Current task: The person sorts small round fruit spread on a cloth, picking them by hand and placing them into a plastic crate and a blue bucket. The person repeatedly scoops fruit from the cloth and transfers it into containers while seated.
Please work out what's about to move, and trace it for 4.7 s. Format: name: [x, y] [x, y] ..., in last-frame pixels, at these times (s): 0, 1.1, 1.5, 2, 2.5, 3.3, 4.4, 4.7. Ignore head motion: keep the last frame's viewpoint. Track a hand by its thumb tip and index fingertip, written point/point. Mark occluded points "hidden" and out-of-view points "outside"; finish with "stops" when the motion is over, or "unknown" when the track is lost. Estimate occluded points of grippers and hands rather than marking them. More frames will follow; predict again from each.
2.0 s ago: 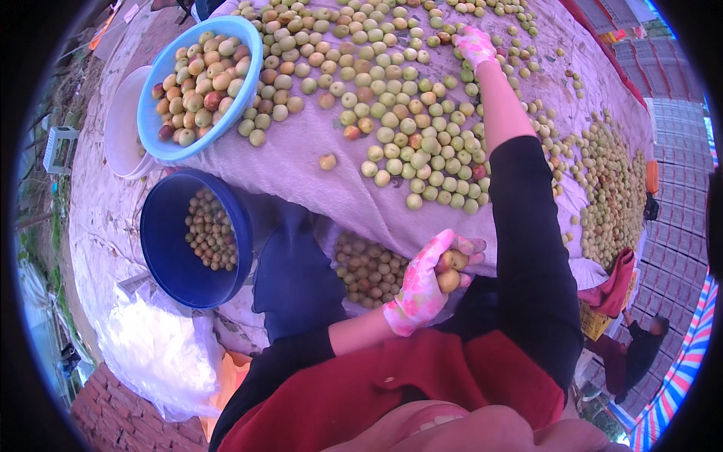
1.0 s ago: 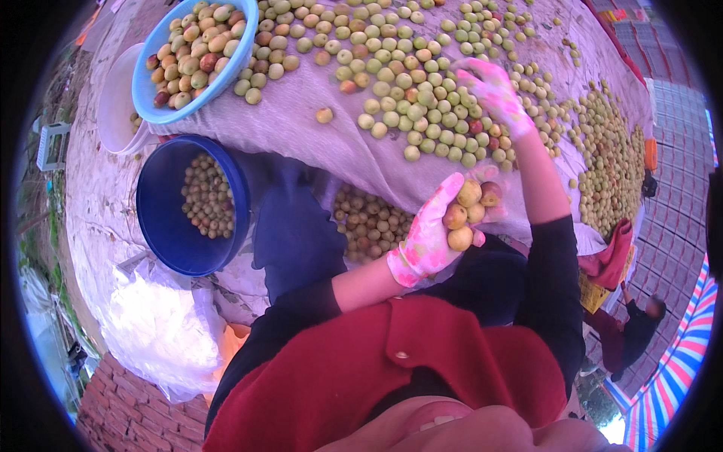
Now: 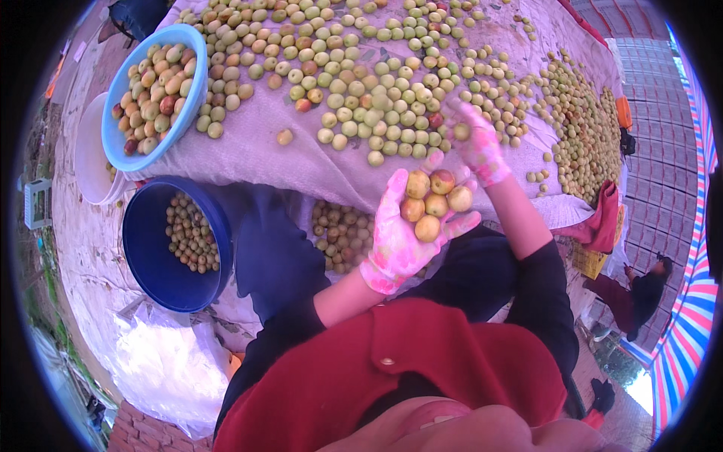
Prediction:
handful of yellow-red fruit: [433, 202] [456, 225] [446, 219] [449, 218] [447, 216] [445, 215] [449, 219] [447, 220]
small yellow-green fruit: [461, 132] [210, 179] hidden hidden hidden hidden hidden hidden
left hand: [398, 170]/[439, 156] [430, 187]/[475, 182] [419, 184]/[461, 178] [425, 182]/[461, 178] [424, 182]/[458, 179] [420, 182]/[454, 178] [429, 186]/[461, 186] [429, 188]/[461, 189]
right hand: [446, 119]/[447, 98] [341, 110]/[331, 94] [412, 79]/[412, 68] [443, 96]/[437, 75] [448, 84]/[449, 73] [501, 86]/[499, 78] [429, 137]/[430, 122] [452, 127]/[432, 121]

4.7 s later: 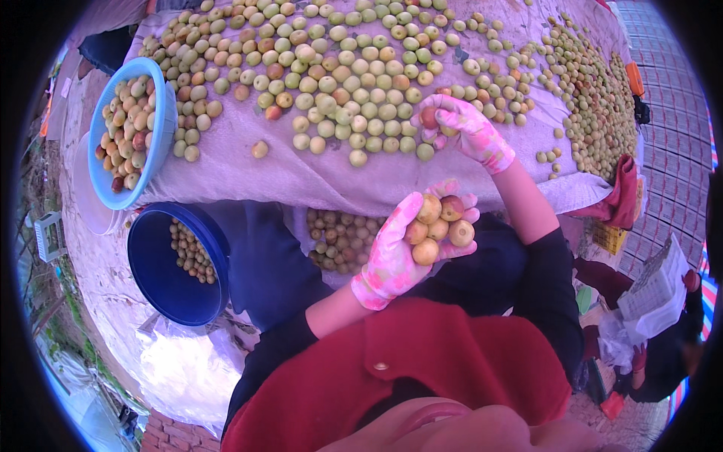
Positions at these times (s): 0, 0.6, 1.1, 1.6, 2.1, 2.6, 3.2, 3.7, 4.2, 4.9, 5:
handful of yellow-red fruit: [437, 227] [440, 233] [439, 247] [443, 239] [442, 235] [443, 235] [441, 229] [422, 215] [378, 187] [316, 231] hidden
small red fruit: [429, 116] [399, 122] [182, 267] hidden hidden hidden hidden hidden hidden hidden hidden
handful of yellow-green fruit: [448, 128] [422, 137] hidden hidden hidden hidden [519, 131] [502, 146] [479, 167] [429, 231] hidden
left hand: [412, 193]/[453, 187] [414, 199]/[459, 190] [409, 208]/[464, 200] [415, 201]/[463, 196] [416, 198]/[461, 192] [415, 196]/[459, 190] [412, 194]/[456, 189] [386, 179]/[431, 168] [341, 163]/[385, 150] [326, 220]/[334, 215] [336, 223]/[341, 218]
right hand: [440, 113]/[419, 107] [414, 121]/[383, 108] [306, 159]/[295, 144] [480, 100]/[480, 85] [468, 96]/[470, 90] [480, 132]/[489, 123] [523, 105]/[519, 100] [488, 86]/[494, 75] [498, 152]/[473, 139] [437, 219]/[430, 209] [422, 225]/[421, 212]

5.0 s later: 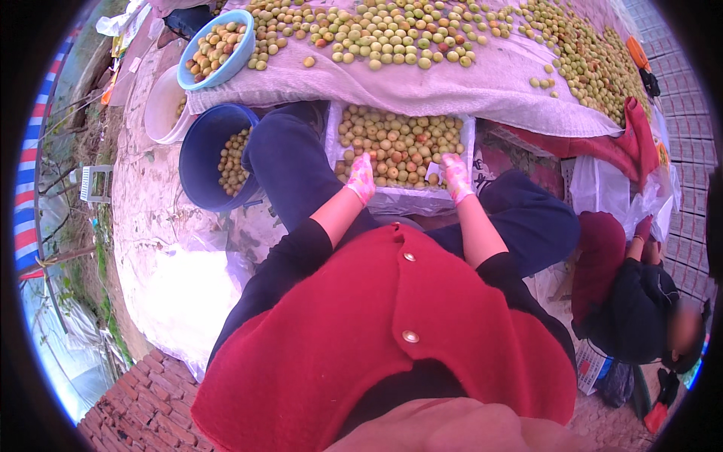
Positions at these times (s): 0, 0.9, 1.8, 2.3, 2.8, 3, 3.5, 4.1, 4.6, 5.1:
handful of orange-green fruit: hidden hidden hidden hidden hidden [402, 48] [412, 52] [414, 63] [405, 61] [403, 62]
left hand: [365, 152]/[371, 155] [396, 161]/[395, 153] [458, 81]/[468, 89] [449, 71]/[461, 80] [410, 40]/[425, 50] [394, 30]/[414, 34] [403, 29]/[414, 41] [410, 40]/[413, 53] [403, 39]/[407, 52] [402, 40]/[405, 52]
right hand: [442, 154]/[443, 151] [413, 134]/[409, 124] [448, 29]/[457, 26] [431, 27]/[432, 24] [419, 20]/[423, 17] [407, 35]/[407, 20] [592, 171]/[594, 174] [517, 108]/[529, 99] [570, 144]/[586, 148] [583, 178]/[583, 182]

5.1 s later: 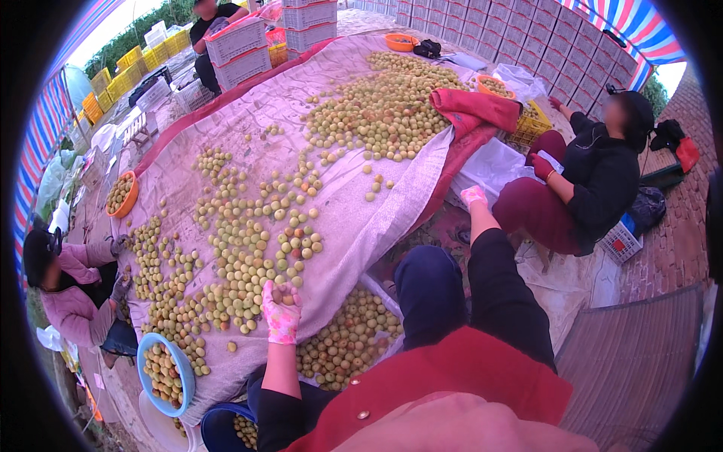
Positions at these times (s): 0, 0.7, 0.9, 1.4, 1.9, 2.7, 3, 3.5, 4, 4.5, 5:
handful of orange-green fruit: [284, 296] [295, 292] [291, 293] [297, 295] [299, 295] [272, 281] [271, 279] [264, 283] [264, 282] [266, 284] [274, 285]
small orange fruit: hidden hidden hidden hidden hidden hidden hidden [244, 248] [260, 269] [263, 269] [272, 270]
left hand: [266, 281]/[277, 288] [277, 281]/[290, 287] [275, 281]/[287, 285] [281, 282]/[293, 286] [282, 283]/[295, 285] [252, 282]/[264, 262] [249, 278]/[263, 261] [240, 287]/[252, 263] [242, 285]/[252, 268] [244, 282]/[257, 264] [254, 279]/[269, 262]
right hand: [466, 194]/[470, 193] [323, 180]/[321, 171] [308, 186]/[307, 174] [288, 185]/[288, 179] [276, 212]/[272, 209] [251, 262]/[250, 262] [263, 291]/[258, 286] [238, 241]/[236, 247] [245, 287]/[239, 283] [230, 280]/[228, 277] [257, 291]/[247, 286]

